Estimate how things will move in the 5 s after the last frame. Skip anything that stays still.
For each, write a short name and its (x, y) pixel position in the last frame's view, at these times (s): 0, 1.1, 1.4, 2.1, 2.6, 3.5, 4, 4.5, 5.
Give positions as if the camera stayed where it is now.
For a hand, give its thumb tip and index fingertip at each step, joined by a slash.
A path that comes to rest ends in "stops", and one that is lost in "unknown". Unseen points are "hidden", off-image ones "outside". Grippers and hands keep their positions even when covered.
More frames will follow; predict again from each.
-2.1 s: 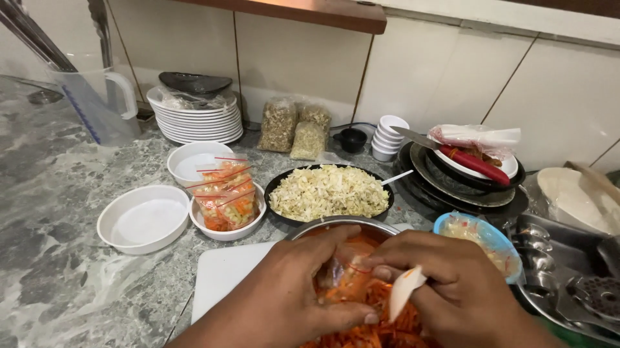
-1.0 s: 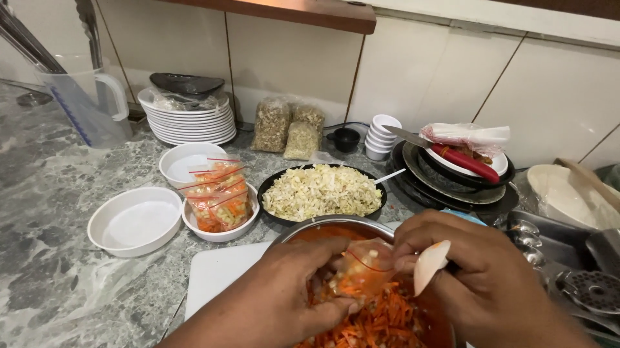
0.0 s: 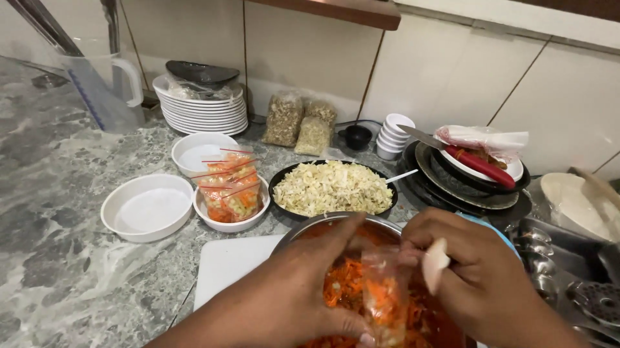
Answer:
small clear zip bag with red seal line: (386, 295) (383, 283) (362, 279) (359, 276) (330, 232) (335, 236) (341, 240) (345, 247) (342, 245)
white plastic spoon: (435, 264) (417, 279) (422, 291) (421, 300) (408, 303) (382, 289) (385, 293) (360, 291) (385, 289)
left hand: (372, 338)/(367, 212) (380, 334)/(370, 220) (374, 314)/(375, 280) (388, 321)/(376, 250) (350, 243)/(352, 243) (356, 255)/(356, 220) (364, 262)/(363, 223) (367, 267)/(363, 221) (368, 267)/(365, 227)
right hand: (413, 252)/(409, 264) (390, 273)/(400, 289) (383, 282)/(381, 278) (380, 272)/(387, 274) (424, 312)/(434, 314) (408, 313)/(407, 310) (398, 286)/(397, 290) (382, 307)/(387, 303) (398, 282)/(397, 286)

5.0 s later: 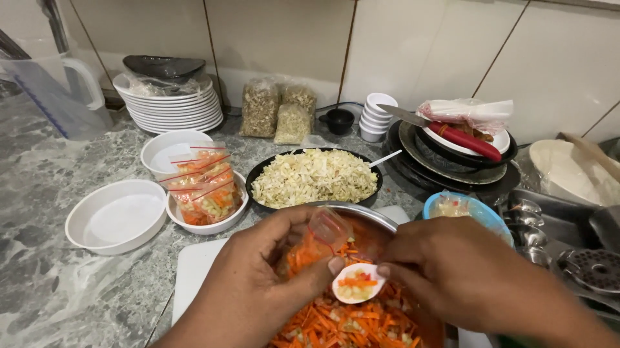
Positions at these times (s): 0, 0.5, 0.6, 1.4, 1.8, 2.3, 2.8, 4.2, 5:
small clear zip bag with red seal line: (312, 242) (331, 275) (329, 281) (341, 279) (340, 278) (304, 235) (300, 231) (306, 232) (328, 288)
white plastic spoon: (367, 280) (395, 248) (382, 258) (379, 257) (371, 253) (382, 240) (334, 306) (360, 299) (387, 266)
left hand: (339, 263)/(337, 219) (344, 296)/(339, 236) (348, 304)/(344, 247) (351, 314)/(346, 244) (348, 312)/(348, 245) (324, 259)/(316, 207) (319, 247)/(316, 221) (308, 242)/(309, 199) (346, 315)/(334, 293)
right hand: (379, 272)/(380, 275) (415, 245)/(419, 248) (399, 259)/(402, 259) (355, 264)/(417, 268) (375, 261)/(428, 265) (395, 256)/(422, 263) (359, 303)/(373, 308) (368, 289)/(394, 296) (403, 258)/(423, 265)

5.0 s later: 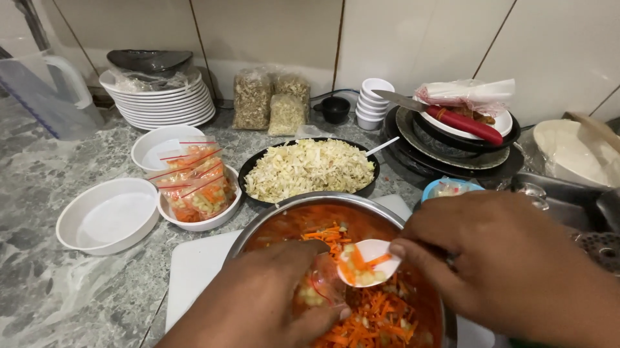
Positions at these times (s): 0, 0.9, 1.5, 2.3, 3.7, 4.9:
small clear zip bag with red seal line: (320, 283) (331, 281) (329, 274) (320, 272) (314, 276) (315, 250)
white plastic spoon: (378, 260) (360, 259) (357, 255) (365, 254) (373, 275) (373, 275)
left hand: (338, 311)/(326, 288) (328, 309)/(336, 234) (336, 307)/(333, 226) (337, 298)/(328, 221) (342, 297)/(324, 286) (334, 285)/(329, 247)
right hand: (396, 250)/(418, 257) (337, 267)/(400, 268) (374, 255)/(411, 272) (380, 252)/(426, 272) (338, 262)/(339, 256) (346, 256)/(339, 245)

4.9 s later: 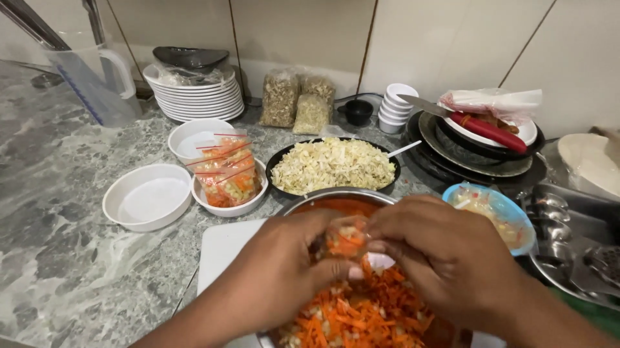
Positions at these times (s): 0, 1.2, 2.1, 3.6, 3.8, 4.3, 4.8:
small clear zip bag with red seal line: (345, 239) (333, 217) (336, 222) (337, 219) (339, 217) (336, 219) (335, 222)
left hand: (360, 272)/(356, 239) (347, 248)/(352, 214) (352, 245)/(356, 221) (345, 245)/(361, 213) (347, 250)/(361, 215) (348, 249)/(357, 225) (348, 251)/(359, 216)
right hand: (375, 246)/(368, 236) (355, 212)/(342, 208) (350, 224)/(339, 219) (363, 211)/(357, 156) (370, 202)/(357, 157) (358, 204)/(343, 160) (355, 204)/(338, 165)

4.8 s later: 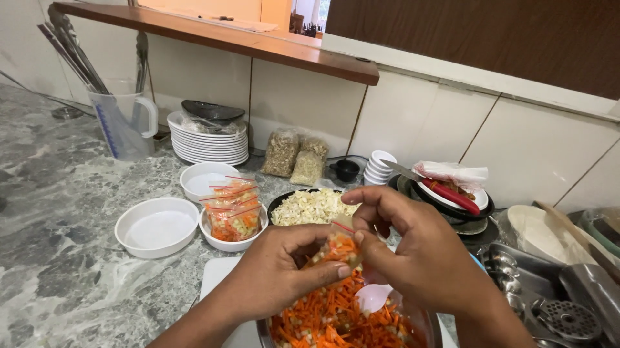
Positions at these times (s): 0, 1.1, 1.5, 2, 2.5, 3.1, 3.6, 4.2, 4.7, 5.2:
small clear zip bag with red seal line: (339, 246) (340, 256) (341, 252) (339, 239) (332, 266) (331, 270) (334, 271) (236, 203) (228, 222) (224, 220)
left hand: (348, 268)/(356, 243) (352, 276)/(361, 255) (349, 272)/(359, 246) (345, 259)/(355, 237) (334, 251)/(329, 220) (332, 248)/(316, 214) (333, 252)/(314, 213) (228, 180)/(215, 149) (213, 208)/(225, 180) (212, 205)/(212, 177)
right hand: (356, 231)/(343, 204) (348, 236)/(337, 193) (354, 231)/(343, 196) (360, 229)/(349, 193) (346, 245)/(337, 209) (354, 257)/(336, 217) (355, 262)/(340, 218) (400, 232)/(391, 202) (404, 235)/(393, 201) (400, 237)/(391, 204)

